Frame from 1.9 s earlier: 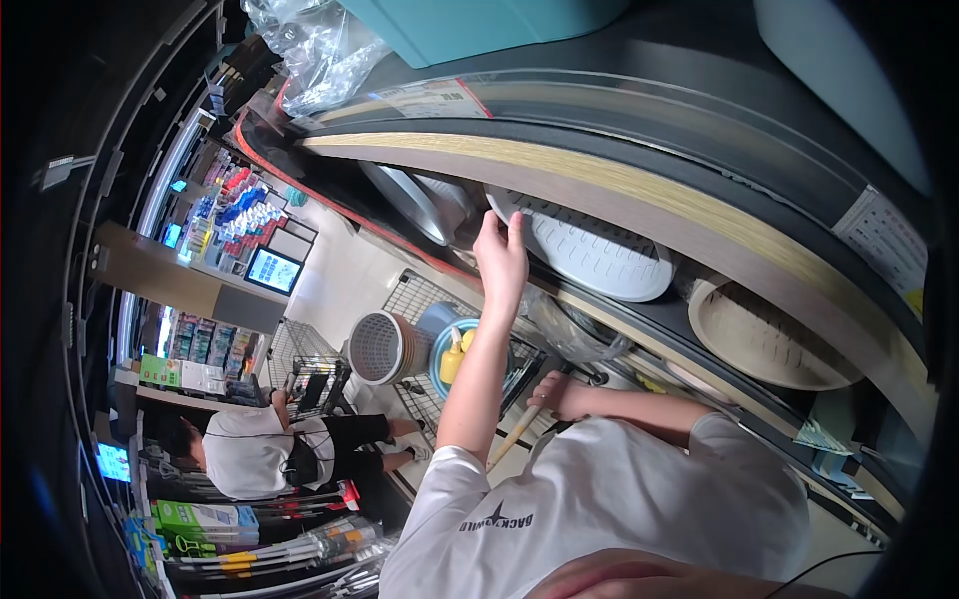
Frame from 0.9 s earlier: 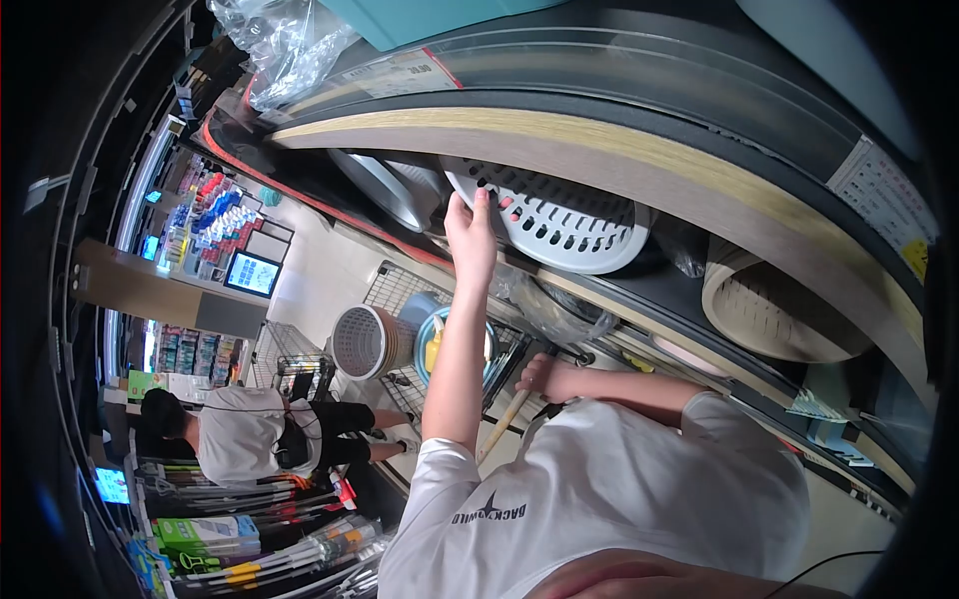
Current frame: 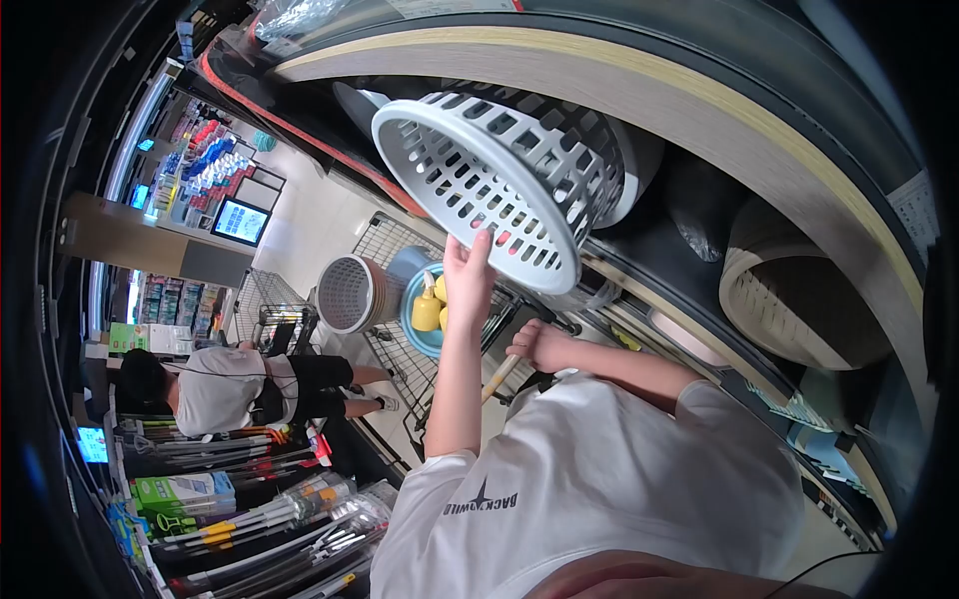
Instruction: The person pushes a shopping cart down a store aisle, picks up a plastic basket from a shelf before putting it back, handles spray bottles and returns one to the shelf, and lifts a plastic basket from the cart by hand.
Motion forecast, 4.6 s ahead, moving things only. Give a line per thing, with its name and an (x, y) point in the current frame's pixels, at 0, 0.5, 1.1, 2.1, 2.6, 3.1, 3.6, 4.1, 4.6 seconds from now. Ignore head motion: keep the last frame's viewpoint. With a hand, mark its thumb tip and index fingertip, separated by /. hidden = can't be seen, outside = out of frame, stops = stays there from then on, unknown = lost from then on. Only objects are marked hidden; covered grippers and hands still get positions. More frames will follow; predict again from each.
gray perforated plastic basket: (498, 183) (437, 295) (373, 354) (415, 336) (443, 348) (448, 346) (444, 345) stops
wire shopping cart: (423, 323) (353, 351) (265, 388) stops
left hand: (482, 230)/(479, 219) (425, 353)/(425, 341) (378, 413)/(367, 410) (348, 476)/(301, 438) (373, 489)/(301, 438) (385, 482)/(315, 447) (377, 476)/(315, 459) (374, 471)/(320, 442) (392, 467)/(319, 444)
right hand: (535, 362)/(512, 352) (522, 360)/(510, 347) (483, 330)/(480, 322) (445, 388)/(440, 397) (480, 392)/(479, 396) (487, 396)/(486, 399) (468, 397)/(468, 401) (457, 388)/(457, 394) (451, 387)/(449, 393)

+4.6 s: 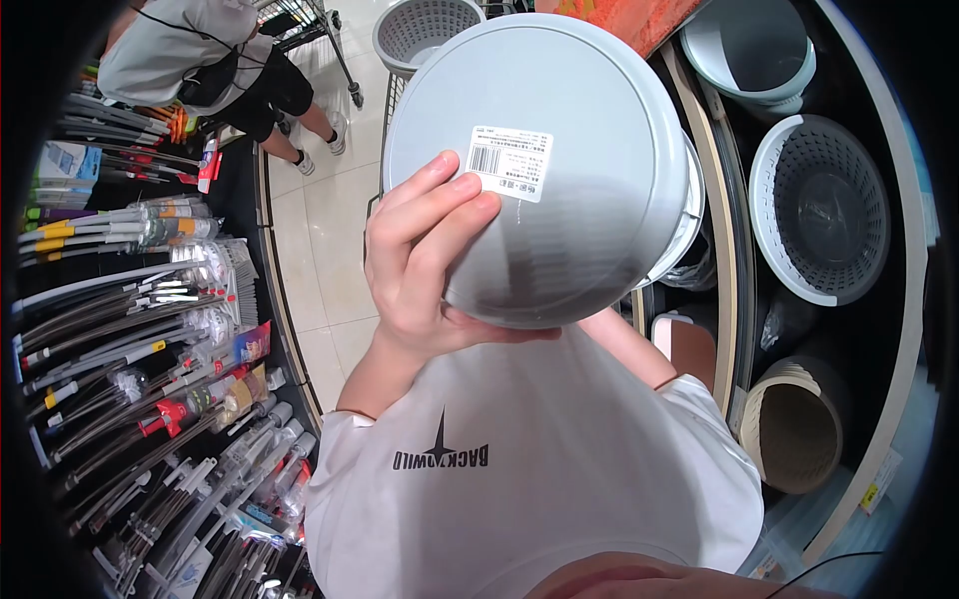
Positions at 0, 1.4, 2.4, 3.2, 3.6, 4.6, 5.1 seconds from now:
gray perforated plastic basket: (539, 171) (497, 157) (400, 11) (417, 53) stops
wire shopping cart: (396, 99) (396, 99) (396, 99) (528, 129) (583, 154) (590, 201) (489, 264)
left hand: (564, 325)/(483, 191) (406, 199)/(386, 167) (367, 35)/(370, 65) (476, 238)/(469, 242) (478, 238)/(471, 245) (490, 257)/(478, 264) (479, 294)/(466, 299)
right hand: (549, 234)/(531, 236) (590, 223)/(596, 208) (590, 251)/(597, 229) (555, 240)/(557, 236) (556, 240)/(559, 245) (564, 255)/(566, 263) (552, 287)/(553, 293)

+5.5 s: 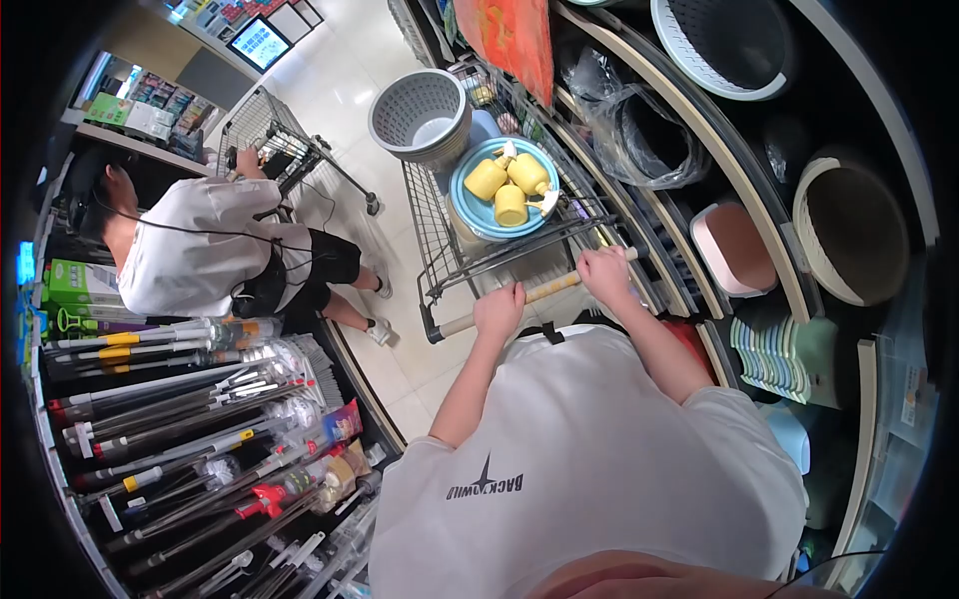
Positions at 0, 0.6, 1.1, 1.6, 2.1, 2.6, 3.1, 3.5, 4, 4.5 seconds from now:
wire shopping cart: (491, 202) (525, 244) (557, 284) (569, 296) (537, 265) (499, 219) (469, 191) (446, 153) (410, 98) (377, 71)
left hand: (521, 285)/(514, 297) (532, 326)/(525, 339) (553, 371)/(546, 377) (560, 382)/(553, 388) (531, 360)/(520, 367) (489, 311)/(483, 327) (474, 274)/(473, 288) (449, 236)/(449, 252) (403, 185)/(404, 199) (371, 144)/(373, 160)
right hand: (581, 259)/(587, 265) (603, 308)/(611, 312) (628, 348)/(635, 351) (634, 357)/(640, 359) (615, 322)/(621, 326) (591, 267)/(596, 269) (570, 220)/(576, 224) (542, 180)/(547, 185) (489, 126)/(497, 132) (448, 89)/(457, 94)

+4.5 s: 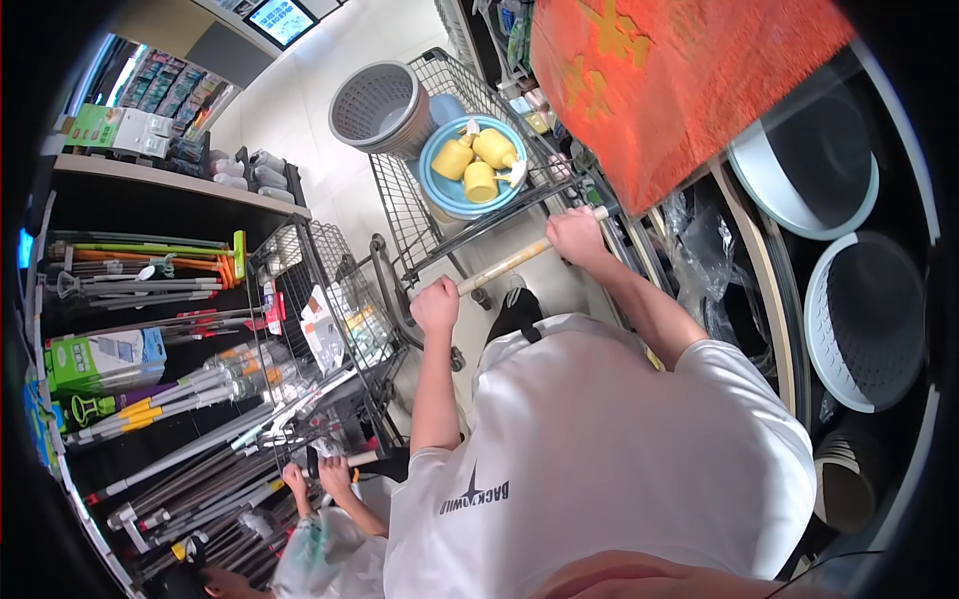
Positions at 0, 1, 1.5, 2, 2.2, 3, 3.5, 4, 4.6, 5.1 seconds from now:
wire shopping cart: (462, 183) (441, 159) (459, 176) (499, 228) (518, 255) (559, 346) (589, 393) (619, 443) (637, 479) (641, 506)
left hand: (445, 277)/(445, 290) (427, 237)/(426, 254) (434, 285)/(433, 298) (464, 342)/(464, 352) (485, 362)/(484, 371) (537, 434)/(531, 437) (561, 469)/(555, 469) (596, 507)/(579, 501) (602, 532)/(592, 531) (610, 549)/(600, 546)
right hand: (549, 226)/(557, 230) (538, 210)/(538, 205) (560, 251)/(558, 248) (590, 310)/(589, 306) (602, 332)/(602, 325) (637, 405)/(640, 401) (651, 433)/(652, 421) (669, 477)/(671, 465) (678, 505)/(681, 495) (679, 523)/(683, 514)

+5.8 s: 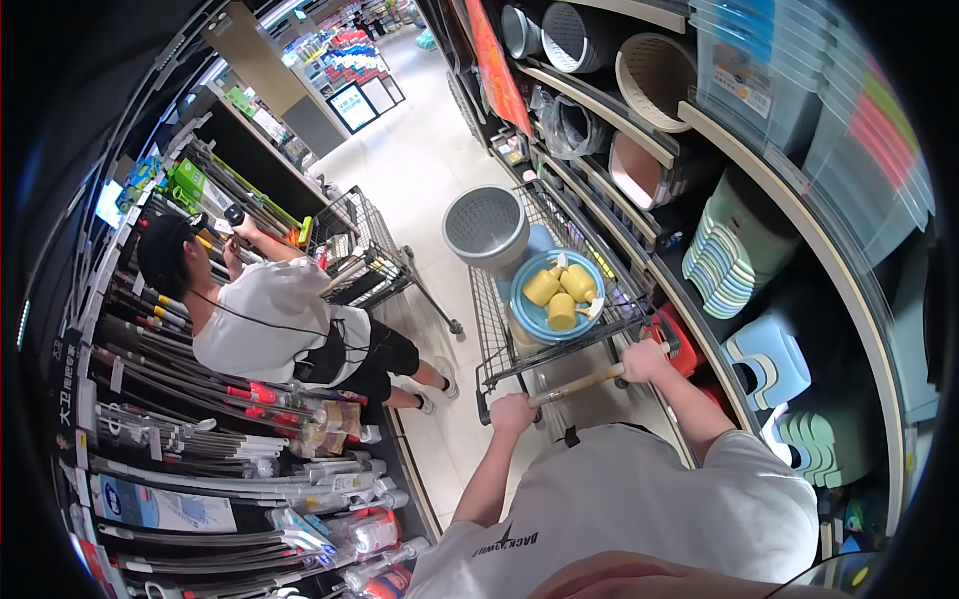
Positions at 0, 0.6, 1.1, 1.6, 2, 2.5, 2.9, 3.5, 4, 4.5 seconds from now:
wire shopping cart: (545, 299) (576, 371) (616, 435) (638, 492) (638, 548) (626, 596) outside outside outside outside
left hand: (535, 405)/(525, 406) (554, 471)/(543, 471) (585, 533)/(573, 530) (608, 569)/(599, 565) outside/(604, 598) outside outside outside outside outside
right hand: (629, 373)/(634, 369) (651, 438)/(654, 432) (684, 497)/(688, 489) (703, 530)/(707, 523) (702, 567)/(705, 560) outside outside outside outside outside

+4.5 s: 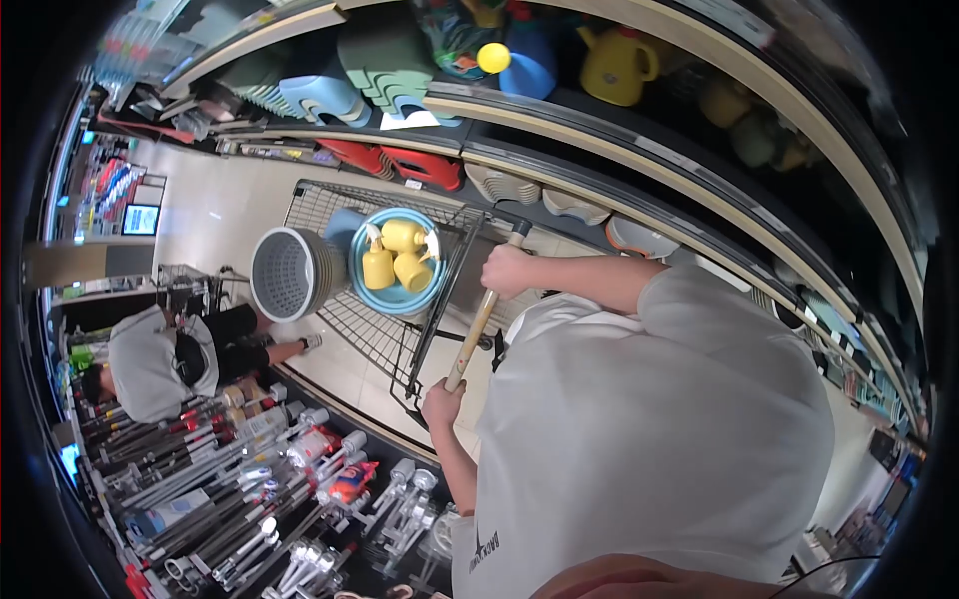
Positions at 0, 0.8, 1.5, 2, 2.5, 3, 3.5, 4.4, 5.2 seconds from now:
wire shopping cart: (390, 285) (462, 325) (569, 338) (601, 359) (617, 365) (620, 351) (623, 349) (664, 372) (664, 372)
yellow spray bottle: (412, 271) (412, 271) (412, 271) (412, 271) (412, 271) (412, 271) (584, 323) (680, 376) (724, 378)
left hand: (465, 383)/(455, 386) (514, 411)/(504, 414) (591, 427)/(588, 427) (633, 428)/(617, 430) (618, 318)/(600, 310) (624, 313)/(603, 295) (614, 303)/(594, 303) (656, 435)/(657, 424) (738, 404)/(706, 384)
right hand: (509, 289)/(506, 282) (578, 325)/(575, 318) (656, 343)/(653, 337) (682, 349)/(680, 344) (695, 362)/(688, 357) (692, 362)/(689, 359) (692, 363)/(687, 359) (695, 352)/(675, 315) (747, 347)/(716, 386)

